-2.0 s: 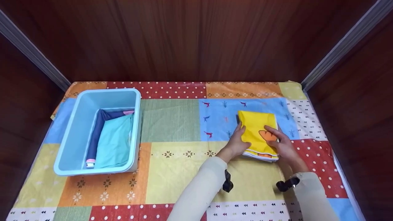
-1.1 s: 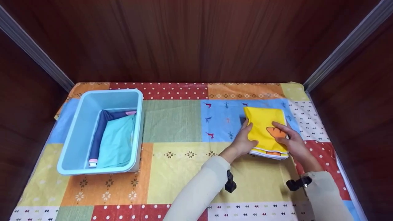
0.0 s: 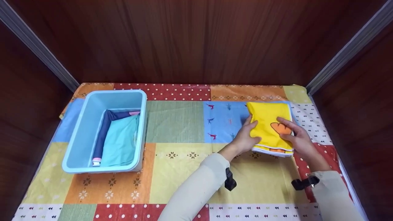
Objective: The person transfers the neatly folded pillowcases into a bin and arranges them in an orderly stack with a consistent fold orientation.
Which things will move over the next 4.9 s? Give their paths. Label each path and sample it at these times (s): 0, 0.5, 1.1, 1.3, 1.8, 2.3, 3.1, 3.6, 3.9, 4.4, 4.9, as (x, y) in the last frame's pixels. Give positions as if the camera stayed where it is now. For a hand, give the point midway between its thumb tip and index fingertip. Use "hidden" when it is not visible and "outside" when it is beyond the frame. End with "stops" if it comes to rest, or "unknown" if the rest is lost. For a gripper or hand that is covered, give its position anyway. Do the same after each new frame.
folded yellow pillowcase stack with carrot print: (270, 128) (272, 126) (273, 124) (273, 124) (275, 123) (274, 122) (269, 122) (266, 123) (265, 123) (263, 123) (258, 123)
left hand: (262, 127) (264, 125) (264, 124) (265, 123) (267, 122) (266, 121) (261, 122) (257, 123) (255, 122) (254, 123) (249, 123)
right hand: (281, 123) (283, 120) (283, 118) (284, 118) (285, 116) (285, 115) (280, 116) (277, 117) (275, 117) (273, 117) (269, 117)

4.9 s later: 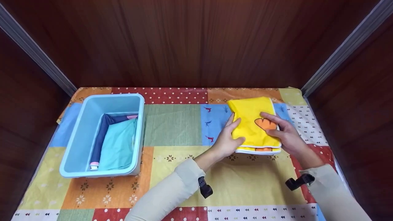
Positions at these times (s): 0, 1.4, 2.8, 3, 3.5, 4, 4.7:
folded yellow pillowcase stack with carrot print: (254, 125) (247, 125) (234, 126) (233, 126) (229, 126) (226, 126) (217, 128)
left hand: (246, 125) (238, 125) (226, 127) (224, 127) (221, 126) (217, 126) (208, 128)
right hand: (265, 119) (257, 120) (246, 122) (244, 121) (241, 121) (237, 121) (229, 123)

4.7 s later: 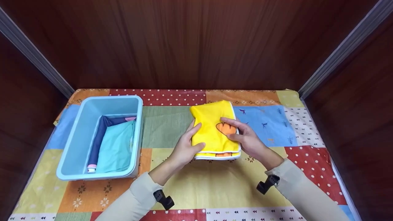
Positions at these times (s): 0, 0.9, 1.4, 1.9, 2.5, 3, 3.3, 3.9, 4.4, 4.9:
folded yellow pillowcase stack with carrot print: (215, 130) (209, 131) (206, 132) (202, 132) (198, 132) (194, 132) (191, 132) (185, 132) (180, 132) (173, 131)
left hand: (207, 130) (200, 132) (197, 132) (193, 132) (189, 132) (185, 132) (182, 132) (176, 133) (170, 133) (163, 133)
right hand: (227, 125) (220, 126) (217, 126) (214, 126) (210, 126) (206, 126) (203, 125) (197, 126) (192, 125) (186, 124)

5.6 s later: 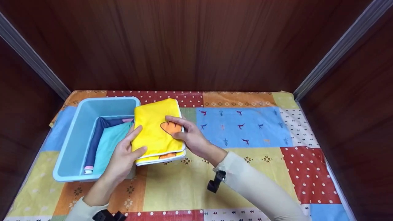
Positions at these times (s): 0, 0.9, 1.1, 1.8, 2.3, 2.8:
folded yellow pillowcase stack with carrot print: (158, 131) (144, 132) (141, 132) (125, 135) (114, 136) (105, 139)
left hand: (148, 134) (133, 134) (130, 135) (113, 137) (102, 138) (93, 140)
right hand: (172, 124) (158, 124) (154, 124) (138, 127) (129, 128) (120, 132)

